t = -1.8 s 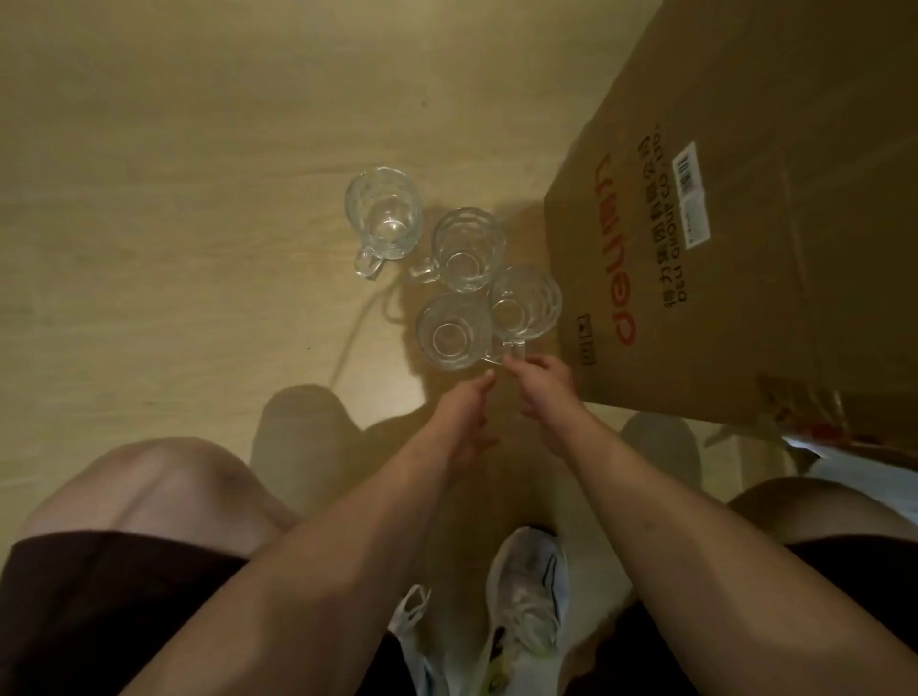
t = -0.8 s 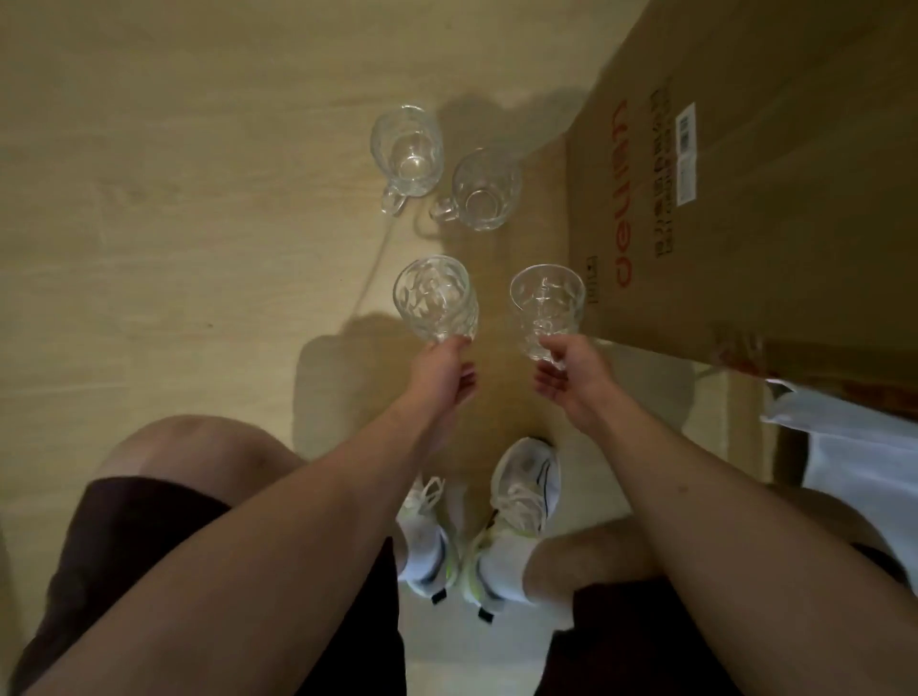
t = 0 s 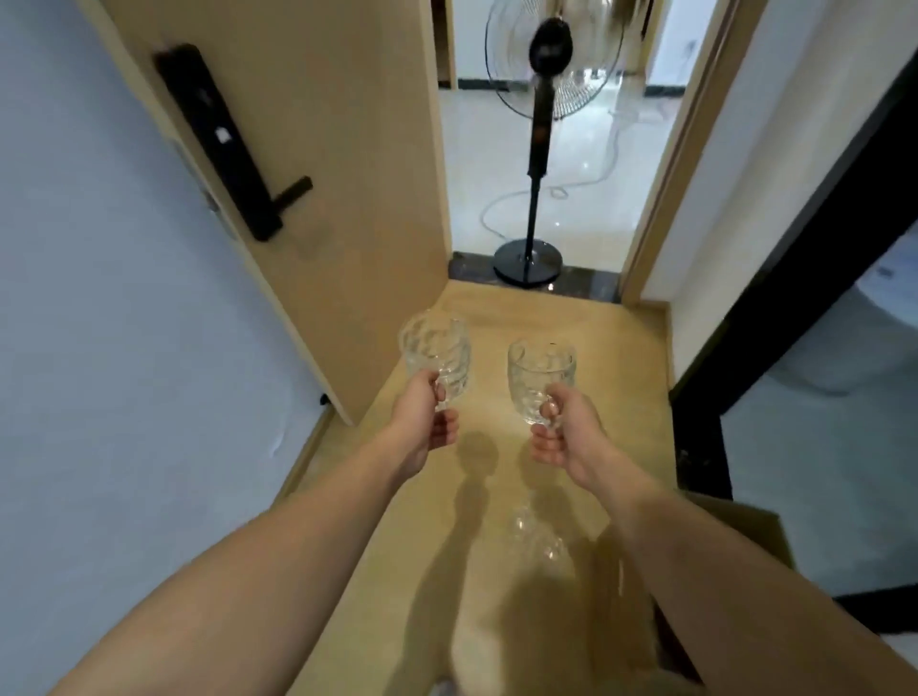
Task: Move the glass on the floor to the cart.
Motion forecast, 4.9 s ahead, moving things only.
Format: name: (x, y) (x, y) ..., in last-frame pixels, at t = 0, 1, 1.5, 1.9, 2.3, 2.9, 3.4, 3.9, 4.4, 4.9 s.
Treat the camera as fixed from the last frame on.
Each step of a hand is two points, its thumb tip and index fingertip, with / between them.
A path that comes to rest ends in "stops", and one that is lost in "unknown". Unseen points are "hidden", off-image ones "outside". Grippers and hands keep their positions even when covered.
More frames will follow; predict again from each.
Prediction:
clear glass mug with handle: (541, 379) outside hidden hidden hidden hidden hidden hidden hidden hidden
right hand: (545, 388)/(548, 410) outside unknown

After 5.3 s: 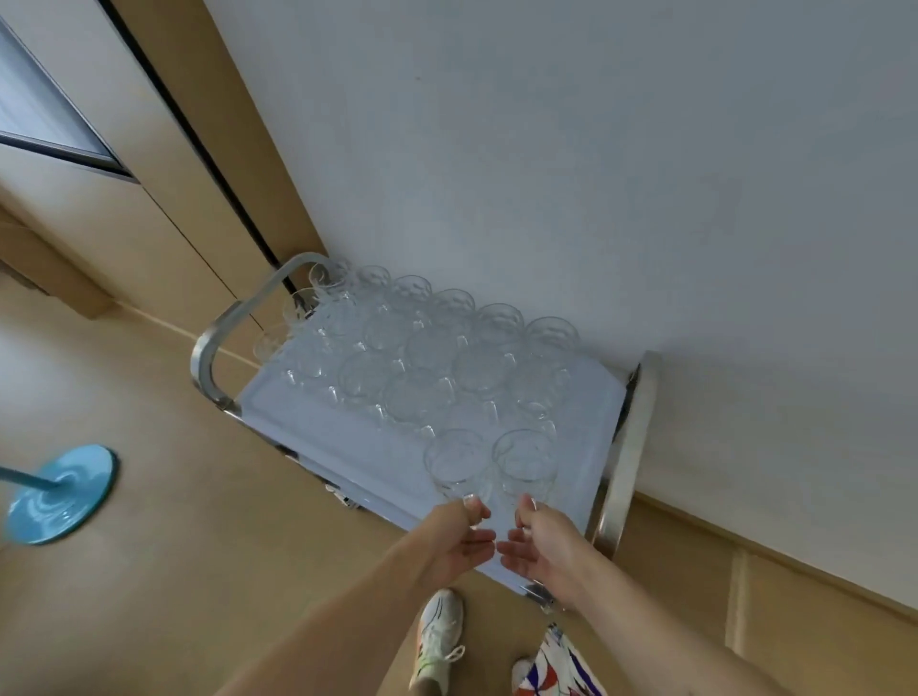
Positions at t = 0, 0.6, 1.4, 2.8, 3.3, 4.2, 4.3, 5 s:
clear glass mug with handle: (459, 466) (467, 420) (465, 420) hidden hidden hidden hidden hidden
clear glass mug with handle: (524, 465) (522, 441) (523, 443) hidden hidden hidden hidden hidden
left hand: (480, 505)/(490, 524) (484, 470)/(492, 479) (482, 478)/(470, 475) unknown
right hand: (521, 499)/(509, 523) (537, 486)/(523, 493) (517, 536)/(554, 533) unknown

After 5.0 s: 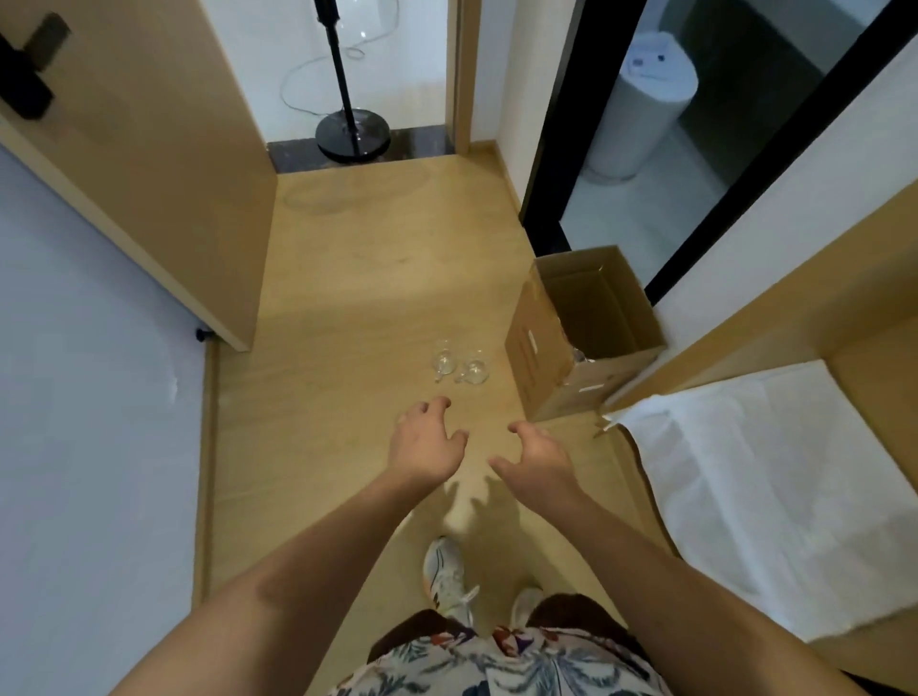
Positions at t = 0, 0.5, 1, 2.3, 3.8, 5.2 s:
clear glass mug with handle: (443, 359) (443, 359) (443, 359) (428, 297) outside hidden
clear glass mug with handle: (475, 367) (475, 367) (475, 367) (479, 316) outside hidden
left hand: (463, 425)/(444, 400) (427, 354)/(410, 340) (432, 331)/(422, 334) (434, 294)/(436, 297) outside unknown
right hand: (490, 453)/(511, 427) (463, 370)/(480, 359) (457, 338)/(470, 346) (462, 307)/(459, 315) outside unknown

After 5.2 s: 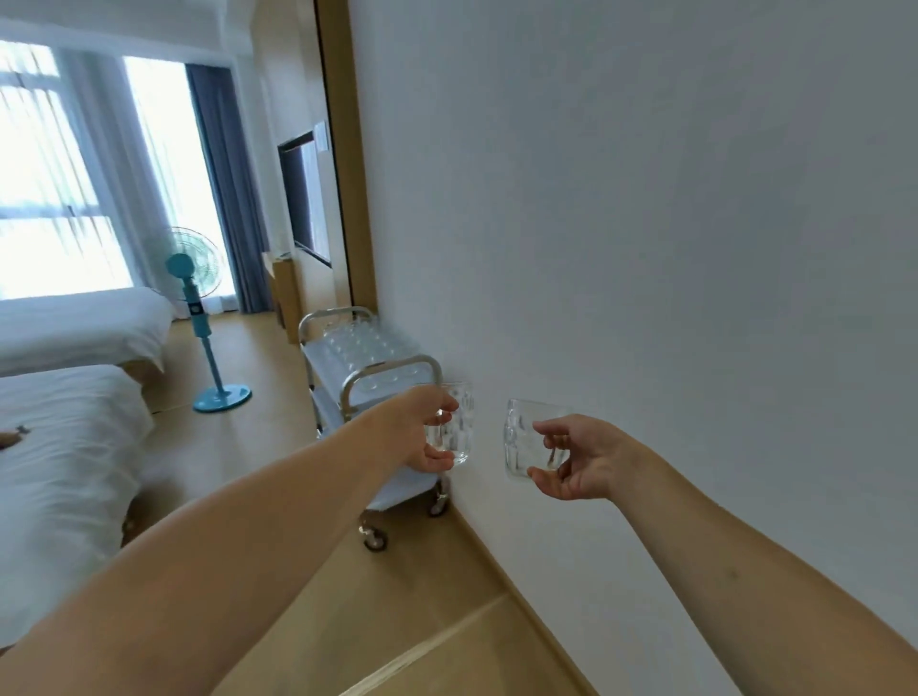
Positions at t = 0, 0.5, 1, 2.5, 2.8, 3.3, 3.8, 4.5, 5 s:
clear glass mug with handle: (448, 425) (374, 374) (315, 371) (267, 344) (268, 341) (265, 331) (285, 327) (312, 330) (313, 331)
clear glass mug with handle: (534, 438) (436, 376) (365, 368) (301, 343) (299, 340) (291, 336) (304, 330) (318, 337) (318, 337)
left hand: (459, 411)/(456, 420) (382, 364)/(382, 374) (320, 360)/(321, 371) (270, 340)/(270, 347) (271, 337)/(271, 344) (265, 328)/(264, 335) (285, 330)/(284, 332) (303, 339)/(303, 339) (308, 339)/(308, 341)
right hand: (534, 434)/(551, 448) (432, 372)/(437, 380) (361, 362)/(364, 370) (296, 344)/(300, 346) (294, 340)/(298, 343) (287, 335)/(290, 340) (310, 331)/(301, 336) (319, 342)/(308, 345) (318, 341)/(309, 344)

